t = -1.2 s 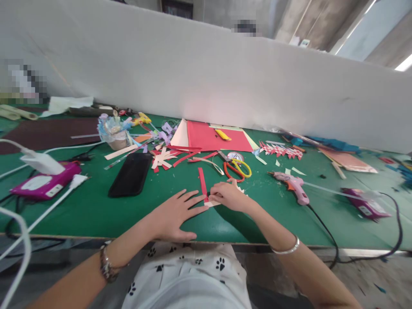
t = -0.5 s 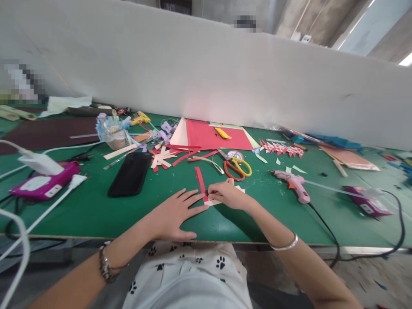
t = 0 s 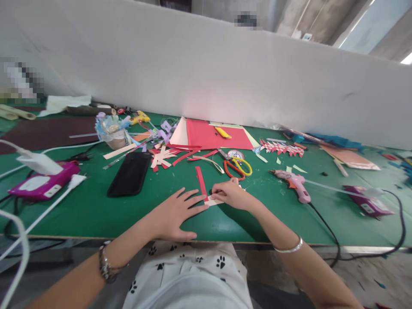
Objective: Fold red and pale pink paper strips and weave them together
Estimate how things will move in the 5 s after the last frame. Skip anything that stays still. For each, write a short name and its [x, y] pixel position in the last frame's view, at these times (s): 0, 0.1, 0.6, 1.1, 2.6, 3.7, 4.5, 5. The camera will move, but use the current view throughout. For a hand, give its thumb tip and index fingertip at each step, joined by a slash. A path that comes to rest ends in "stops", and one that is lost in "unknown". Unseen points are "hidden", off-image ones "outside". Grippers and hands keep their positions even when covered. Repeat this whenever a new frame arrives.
long pale pink paper strip: [207, 160] [207, 160] [207, 160] [207, 160] [222, 158] [195, 146] [197, 152] [197, 152]
folded pale pink paper strip: [216, 197] [218, 196] [222, 195] [220, 189] stops
left hand: [182, 237]/[198, 208] [182, 237]/[198, 208] [182, 236]/[198, 208] [181, 236]/[198, 208] [189, 162]/[190, 168] [172, 152]/[171, 150] stops
right hand: [199, 195]/[203, 198] [201, 194]/[206, 198] [217, 189]/[223, 196] [220, 170]/[221, 173] [197, 163]/[197, 165] [189, 176]/[187, 162] [190, 178]/[189, 163] [193, 175]/[185, 166]

